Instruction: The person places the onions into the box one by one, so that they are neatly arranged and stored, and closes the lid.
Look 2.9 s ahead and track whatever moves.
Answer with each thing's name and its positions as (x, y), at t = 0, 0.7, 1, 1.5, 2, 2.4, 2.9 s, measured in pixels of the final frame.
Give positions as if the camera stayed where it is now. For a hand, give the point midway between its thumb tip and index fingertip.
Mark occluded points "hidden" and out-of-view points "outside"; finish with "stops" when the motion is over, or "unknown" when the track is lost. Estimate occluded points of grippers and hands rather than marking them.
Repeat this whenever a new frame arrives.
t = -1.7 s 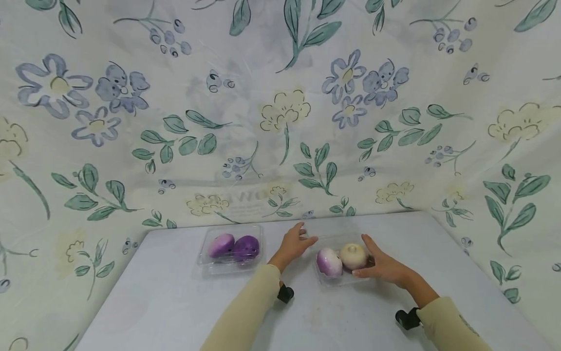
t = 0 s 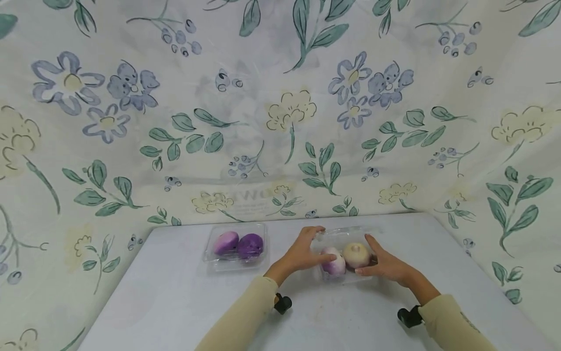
left hand: (315, 240) (317, 251) (313, 254) (306, 257) (305, 258) (304, 256) (309, 255)
right hand: (346, 250) (349, 250) (358, 247) (356, 251) (356, 255) (356, 252) (341, 250)

